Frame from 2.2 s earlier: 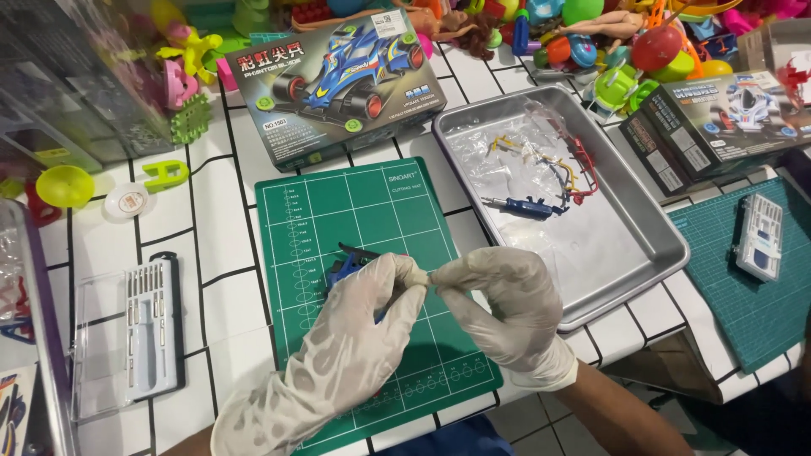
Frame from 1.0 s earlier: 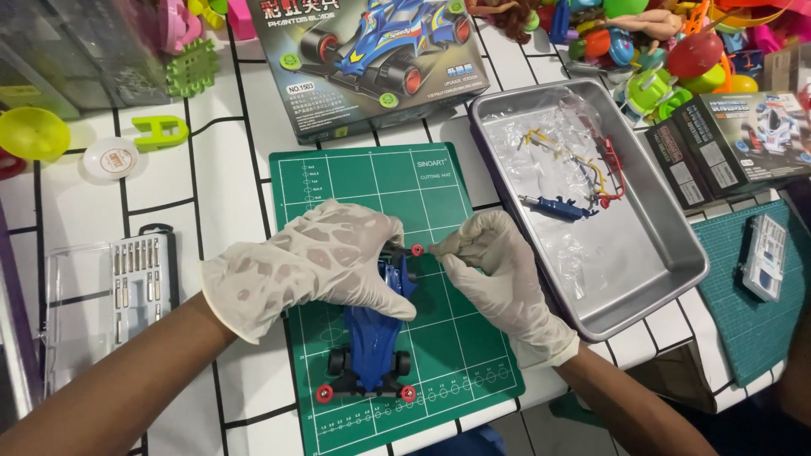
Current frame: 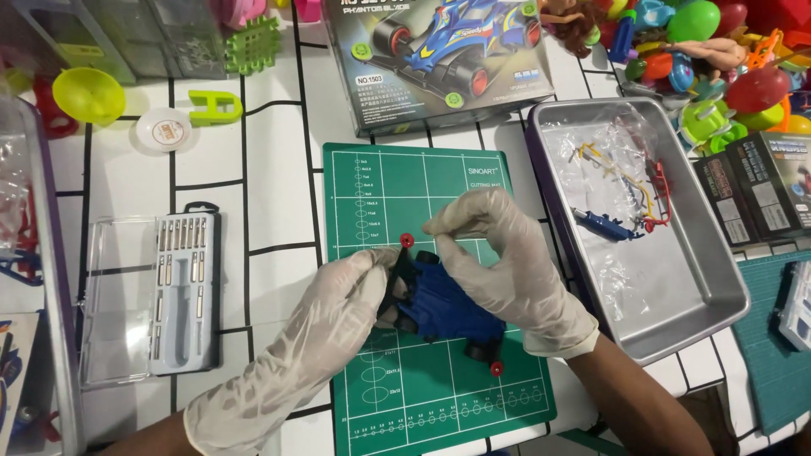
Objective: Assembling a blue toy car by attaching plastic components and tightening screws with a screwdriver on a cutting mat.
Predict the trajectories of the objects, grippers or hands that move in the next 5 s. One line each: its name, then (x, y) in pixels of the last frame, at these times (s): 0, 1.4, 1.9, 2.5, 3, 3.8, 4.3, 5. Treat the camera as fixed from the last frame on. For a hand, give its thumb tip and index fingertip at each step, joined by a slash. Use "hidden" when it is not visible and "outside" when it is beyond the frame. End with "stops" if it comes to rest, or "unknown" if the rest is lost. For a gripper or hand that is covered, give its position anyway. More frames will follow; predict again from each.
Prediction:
blue toy car: (446, 308) (456, 316) (468, 329) stops
small red guide roller: (407, 239) hidden hidden (420, 256) hidden hidden hidden (402, 302)
left hand: (380, 268)/(388, 297) (388, 284)/(399, 261) (411, 279)/(407, 267) (416, 254)/(423, 248) (412, 254)/(420, 252) (398, 252)/(399, 268) (403, 280)/(399, 273) (398, 296)/(402, 297)
right hand: (440, 241)/(449, 224) (453, 235)/(460, 217) (462, 239)/(463, 218) (445, 252)/(446, 229) (447, 254)/(446, 231) (441, 258)/(440, 243) (447, 265)/(445, 252) (418, 300)/(410, 282)

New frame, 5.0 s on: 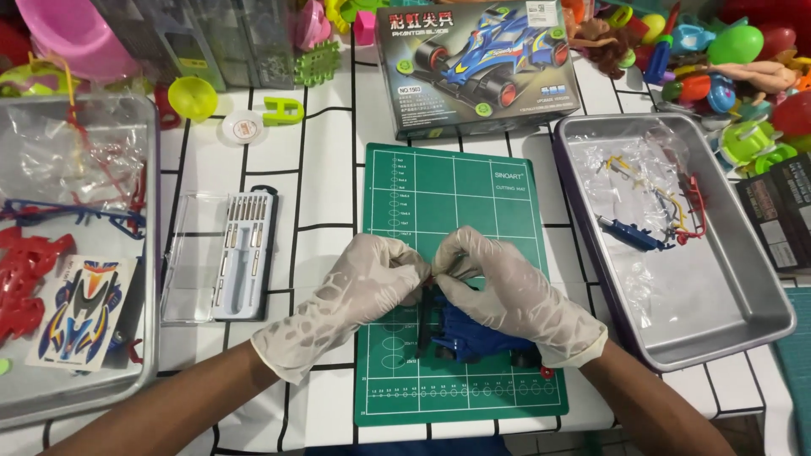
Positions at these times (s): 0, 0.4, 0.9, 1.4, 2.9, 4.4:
small red guide roller: (428, 281) (424, 277) (424, 280) hidden hidden (441, 266)
left hand: (425, 275)/(429, 277) (414, 284)/(430, 267) (423, 293)/(435, 267) (420, 283)/(434, 264) (419, 248)/(426, 252) (444, 290)/(428, 251)
right hand: (443, 280)/(437, 262) (437, 273)/(433, 258) (439, 287)/(432, 271) (441, 293)/(432, 276) (421, 269)/(437, 267) (648, 250)/(643, 226)

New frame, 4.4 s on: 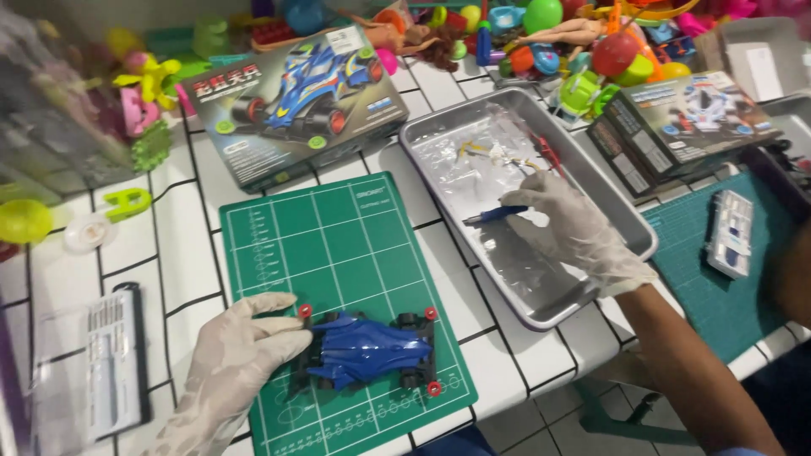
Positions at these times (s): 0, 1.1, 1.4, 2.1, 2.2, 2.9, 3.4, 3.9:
blue toy car: (367, 350) (352, 323) (323, 280) (329, 284) (331, 283) (339, 289) (329, 302) (342, 307)
blue-handled screwdriver: (497, 214) (382, 246) (368, 247) (358, 271) (359, 270) (363, 270) (350, 281) (363, 268)
small red guide roller: (305, 310) (290, 293) (282, 274) (281, 286) (282, 285) (292, 284) (284, 290) (298, 284)
left hand: (308, 336)/(294, 299) (304, 310)/(312, 287) (300, 291)/(296, 267) (292, 298)/(300, 275) (296, 300)/(305, 291) (308, 303)/(311, 293) (290, 296)/(302, 305) (309, 292)/(305, 301)
right hand: (512, 223)/(501, 203) (345, 262)/(357, 241) (331, 260)/(333, 238) (327, 267)/(323, 264) (329, 268)/(327, 262) (323, 287)/(323, 266) (331, 295)/(311, 269) (377, 267)/(379, 255)

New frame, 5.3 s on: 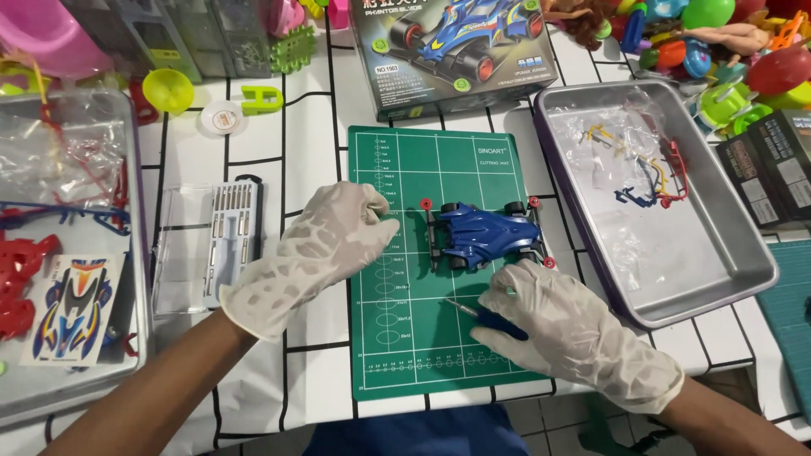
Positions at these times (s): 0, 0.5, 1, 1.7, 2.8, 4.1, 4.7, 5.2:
blue toy car: (485, 236) (485, 236) (485, 236) (469, 229) (470, 237) (464, 234) (483, 228) (476, 209)
blue-handled screwdriver: (489, 319) (491, 321) (493, 323) (493, 323) (493, 323) (493, 323) (495, 321) (538, 217)
small red guide roller: (426, 203) (426, 203) (426, 203) (435, 190) (438, 204) (428, 196) (439, 188) (430, 193)
left hand: (390, 226)/(386, 209) (327, 373)/(326, 288) outside/(436, 409) (436, 206)/(436, 217) (437, 216)/(423, 227) (438, 211)/(420, 221) (443, 202)/(439, 214) (439, 207)/(423, 222)
right hand: (473, 332)/(488, 298) (419, 301)/(420, 293) (548, 295)/(542, 287) (445, 187)/(437, 184) (454, 199)/(445, 193) (432, 198)/(429, 210) (489, 345)/(500, 302) (511, 225)/(526, 199)

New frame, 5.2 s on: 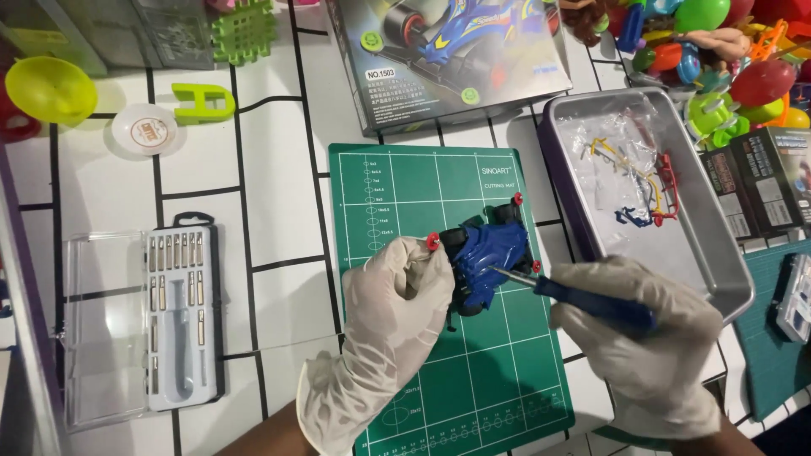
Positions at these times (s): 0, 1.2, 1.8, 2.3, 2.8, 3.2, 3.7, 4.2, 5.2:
blue toy car: (487, 258) (486, 248) (487, 260) (483, 270) (485, 264) (481, 269) (484, 268) (480, 270) (475, 276)
blue-handled screwdriver: (583, 300) (528, 286) (502, 274) (513, 263) (523, 269) (508, 268) (503, 262) (482, 263) (475, 263)
small red guide roller: (432, 239) (436, 246) (444, 249) (446, 250) (447, 245) (444, 247) (445, 249) (442, 249) (438, 249)
left hand: (445, 260)/(426, 278) (437, 262)/(434, 237) (448, 257)/(442, 262) (445, 257)/(440, 265) (454, 267)/(449, 263) (449, 264)/(441, 260) (454, 272)/(446, 259) (447, 271)/(445, 267) (460, 279)/(446, 268)
right hand: (543, 298)/(566, 273) (500, 277)/(512, 256) (500, 287)/(516, 252) (513, 276)/(516, 267) (518, 293)/(521, 254) (507, 290)/(507, 250) (508, 267)/(522, 244) (529, 289)/(523, 253) (512, 263)/(502, 254)

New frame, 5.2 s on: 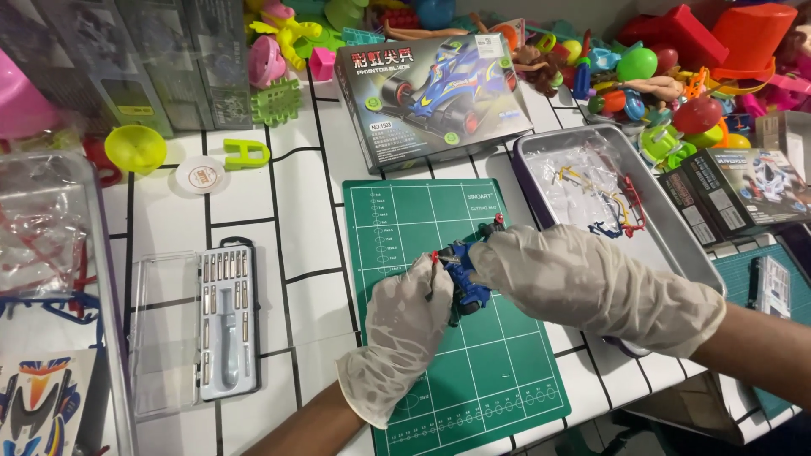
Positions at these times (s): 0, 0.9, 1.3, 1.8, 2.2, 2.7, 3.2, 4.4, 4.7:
blue toy car: (466, 276) (465, 280) (468, 279) (468, 283) (468, 283) (466, 287) (470, 282) (477, 288) (474, 288)
blue-handled screwdriver: (464, 261) (459, 259) (483, 252) (465, 257) (480, 252) (460, 255) (475, 247) (483, 262) (476, 263)
left hand: (455, 283)/(440, 267) (440, 282)/(435, 268) (443, 284)/(436, 268) (437, 276)/(424, 274) (444, 285)/(434, 275) (433, 273)/(428, 287) stops
right hand: (493, 258)/(484, 251) (493, 252)/(493, 240) (484, 273)/(476, 249) (469, 262)/(478, 255) (486, 266)/(470, 246) (459, 266)/(471, 259) (471, 268)/(459, 234) (477, 269)/(477, 251) (481, 271)/(491, 268)

